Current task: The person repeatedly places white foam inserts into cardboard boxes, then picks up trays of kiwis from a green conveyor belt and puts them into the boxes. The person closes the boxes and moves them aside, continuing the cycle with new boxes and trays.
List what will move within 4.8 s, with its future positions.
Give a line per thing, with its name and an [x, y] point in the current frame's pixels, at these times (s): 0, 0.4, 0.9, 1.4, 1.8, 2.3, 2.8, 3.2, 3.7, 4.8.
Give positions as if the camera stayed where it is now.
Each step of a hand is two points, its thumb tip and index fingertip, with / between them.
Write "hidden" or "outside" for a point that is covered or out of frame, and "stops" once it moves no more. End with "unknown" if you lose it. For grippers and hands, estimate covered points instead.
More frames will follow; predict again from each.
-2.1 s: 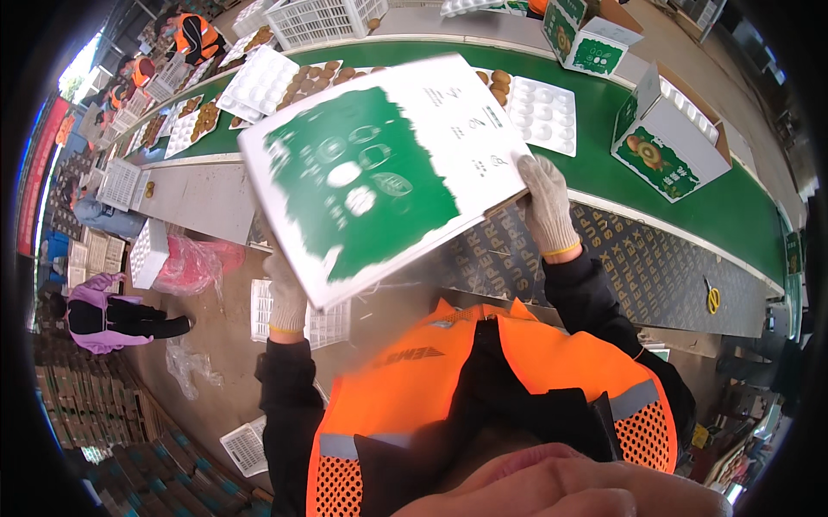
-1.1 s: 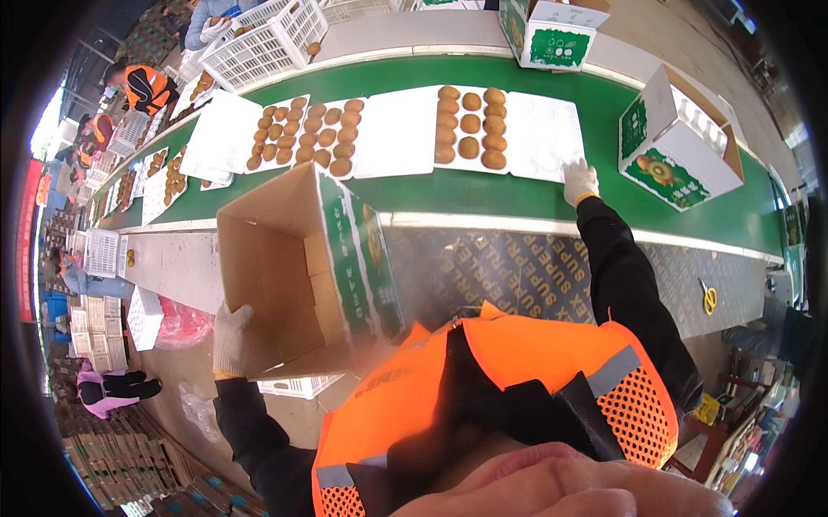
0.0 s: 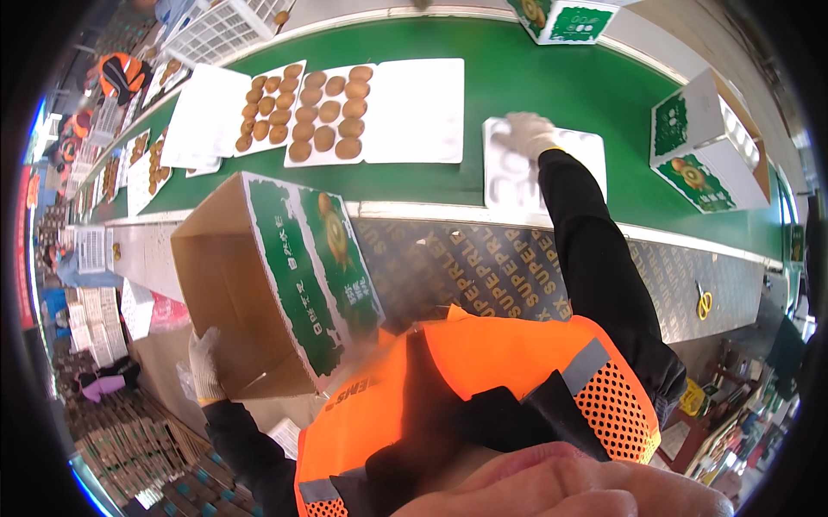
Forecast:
green and white cardboard box: [274, 282] [268, 268] [238, 268] [256, 258] [265, 257] [266, 253] [260, 257] [227, 281] [250, 295] [229, 273]
white foam kiwi tray: [543, 168] [543, 195] [513, 223] [308, 184] [320, 222] [335, 246] [248, 280] [237, 278] [260, 289] [242, 297]
white foam kiwi tray: [237, 111] [237, 111] [237, 111] [237, 111] [237, 111] [237, 111] [237, 111] [298, 88] [402, 91] [329, 164]
left hand: [210, 329]/[208, 313] [207, 319]/[207, 306] [200, 308]/[205, 281] [261, 282]/[234, 258] [266, 283]/[234, 256] [271, 281]/[231, 254] [208, 312]/[197, 277] [191, 333]/[190, 307] [207, 363]/[203, 348] [215, 312]/[217, 287]
right hand: [497, 135]/[513, 119] [560, 161]/[553, 159] [562, 204]/[557, 187] [256, 136]/[274, 97] [277, 208]/[288, 193] [289, 208]/[282, 188] [336, 243]/[332, 249] [232, 126]/[249, 105] [391, 86]/[427, 79] [359, 211]/[367, 161]

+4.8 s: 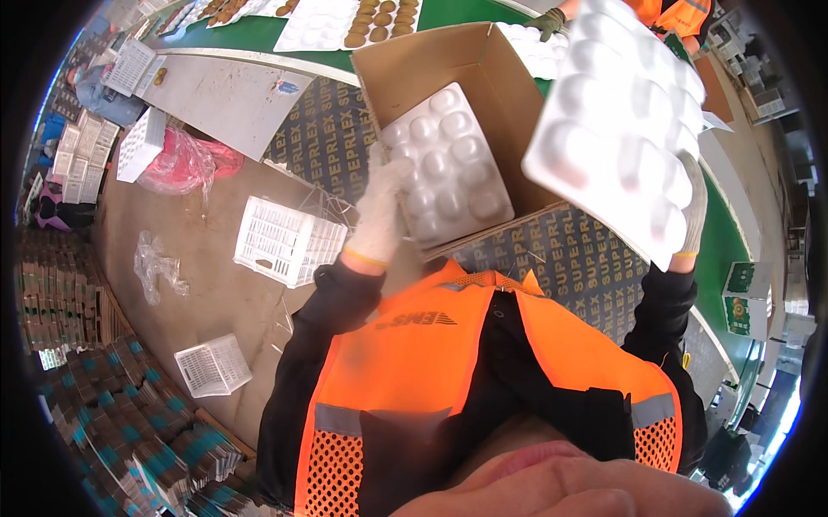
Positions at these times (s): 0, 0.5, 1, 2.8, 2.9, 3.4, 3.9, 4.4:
green and white cardboard box: [453, 136] [465, 136] [466, 135] [382, 94] [380, 93] [340, 107] [325, 104] [323, 86]
white foam kiwi tray: [618, 129] [463, 147] [477, 159] [390, 109] [387, 111] [336, 113] [317, 110] [322, 95]
white foam kiwi tray: [349, 22] [349, 22] [349, 22] [447, 54] [484, 68] [541, 86] stops
left hand: [397, 163]/[398, 143] [416, 158]/[406, 133] [430, 157]/[400, 132] [308, 161]/[297, 152] [295, 165]/[287, 156] [268, 162]/[266, 159] [257, 155]/[256, 152] unknown
right hand: [662, 175]/[662, 152] [479, 117]/[469, 97] [505, 152]/[508, 147] [515, 83]/[514, 86] [547, 113]/[544, 117] [568, 107]/[577, 103] [571, 112]/[582, 110] [462, 46]/[478, 54]

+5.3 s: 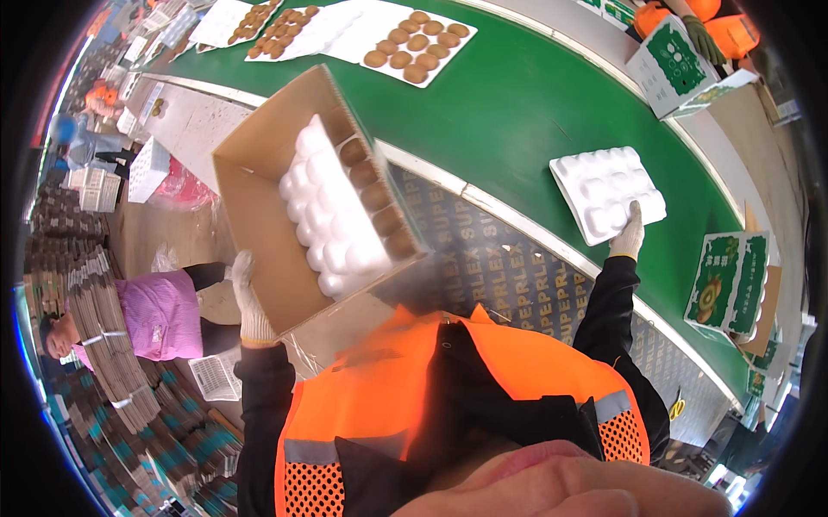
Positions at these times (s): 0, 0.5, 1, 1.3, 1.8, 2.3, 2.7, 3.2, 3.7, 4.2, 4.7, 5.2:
green and white cardboard box: [317, 200] [256, 254] [200, 292] [313, 212] [426, 212] [683, 261] [691, 278] stops
white foam kiwi tray: [607, 194] [449, 107] [302, 230] [313, 232] [415, 239] [700, 228] [724, 233] stops
left hand: [248, 255]/[265, 241] [273, 236]/[287, 206] [284, 239]/[293, 204] [305, 201]/[313, 189] [375, 201]/[372, 183] [585, 207]/[557, 182] [554, 298]/[563, 269] [482, 350]/[491, 332] [470, 319]/[477, 287] [472, 311]/[478, 287] [518, 396]/[541, 381] [544, 383]/[549, 378]
right hand: [633, 201]/[624, 200] [568, 63]/[538, 54] [360, 170]/[372, 161] [380, 179]/[392, 169] [463, 339]/[476, 304] [681, 274]/[698, 268] [460, 406]/[464, 403] [433, 421]/[432, 419] [533, 448]/[544, 442] [514, 441]/[521, 435] [474, 488]/[475, 494] [483, 481]/[479, 482]

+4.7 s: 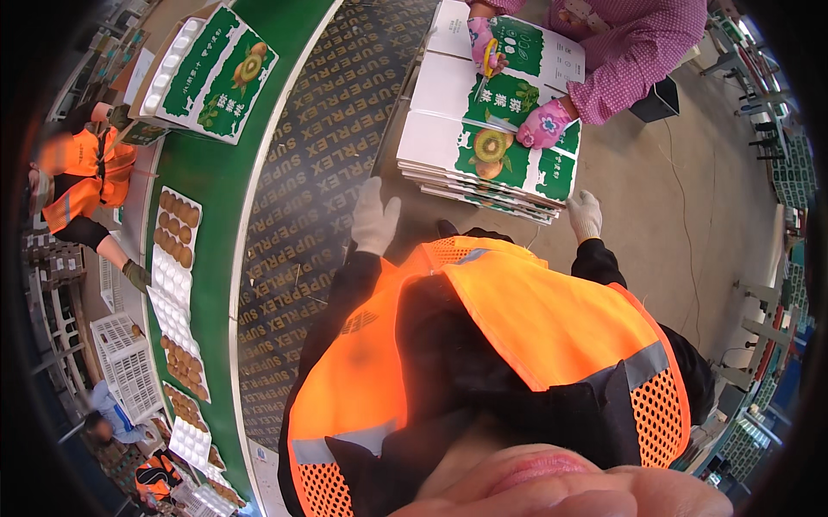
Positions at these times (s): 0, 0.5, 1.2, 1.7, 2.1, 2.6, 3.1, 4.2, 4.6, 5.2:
green and white cardboard box: [494, 103] [494, 103] [485, 104] [365, 119] [287, 254] [309, 401] [319, 344] [222, 367] [237, 376] [280, 407]
left hand: [394, 201]/[373, 180] [400, 162]/[398, 156] [374, 130]/[379, 139] [310, 271]/[313, 243] [258, 475]/[143, 364] unknown
right hand: [568, 197]/[582, 190] [557, 187]/[566, 189] [586, 165]/[573, 160] [570, 137]/[543, 108] [355, 246]/[346, 212] [241, 476]/[144, 451] [203, 424]/[156, 308] [108, 293]/[124, 238] [138, 260]/[99, 184] [347, 232]/[336, 245]

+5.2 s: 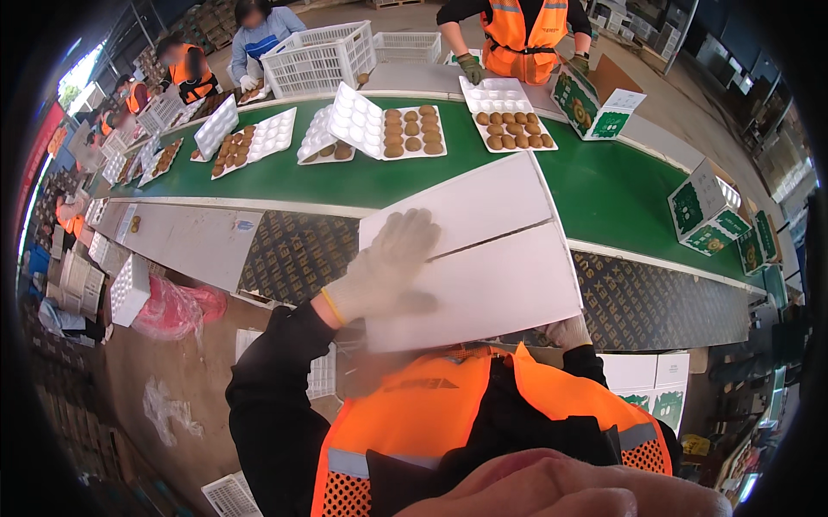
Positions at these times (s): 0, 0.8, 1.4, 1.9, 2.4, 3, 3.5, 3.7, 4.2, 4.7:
green and white cardboard box: [468, 256] [295, 239] [286, 249] [269, 275] [261, 280] [249, 282] [236, 283] [232, 287] [225, 303] [234, 270]
white foam kiwi tray: [388, 127] [388, 127] [388, 127] [388, 127] [434, 129] [424, 138] [430, 120] [438, 122] [359, 46] [359, 46]
white foam kiwi tray: [323, 137] [323, 137] [323, 137] [323, 137] [323, 137] [323, 137] [323, 137] [323, 137] [323, 137] [356, 149]
left hand: [435, 299]/[434, 222] [282, 317]/[307, 309] [232, 259]/[237, 244] [210, 287]/[211, 271] [201, 294]/[195, 276] [192, 295]/[192, 280] [177, 294]/[179, 283] [171, 294]/[173, 285] [162, 306]/[162, 299] [175, 285]/[178, 277]
right hand: [574, 290]/[559, 284] [312, 330]/[340, 318] [334, 281]/[326, 251] [379, 179]/[396, 152] [435, 175]/[434, 189] [394, 169]/[398, 173] [476, 143]/[501, 130] [487, 143]/[514, 145] [435, 131]/[454, 109] [402, 177]/[398, 167]

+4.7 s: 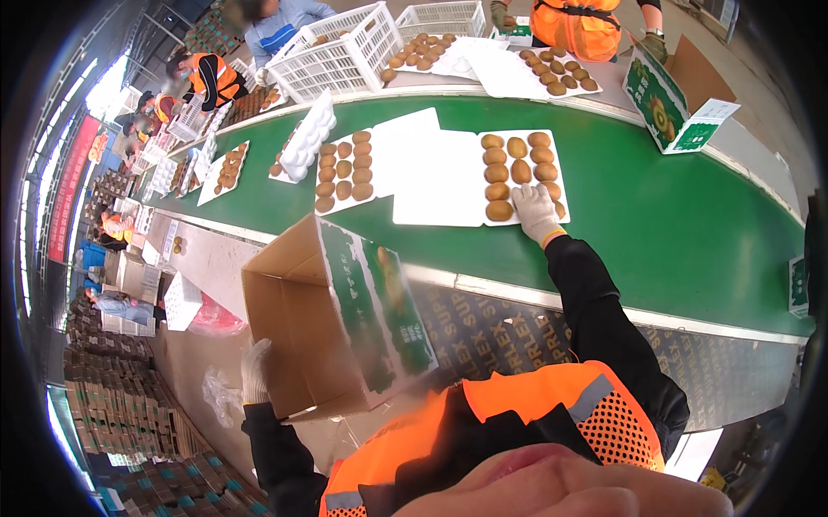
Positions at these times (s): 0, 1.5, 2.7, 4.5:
green and white cardboard box: [336, 317] [310, 319] [280, 331] [297, 327]
white foam kiwi tray: [481, 178] [572, 226] [235, 345] hidden
white foam kiwi tray: [373, 163] [373, 163] hidden [558, 235]
left hand: [264, 339]/[266, 327] [256, 338]/[261, 326] [274, 334]/[264, 295] [212, 348]/[217, 339]
right hand: [525, 207]/[521, 196] [603, 204]/[593, 212] [254, 280]/[291, 256] [578, 298]/[600, 285]

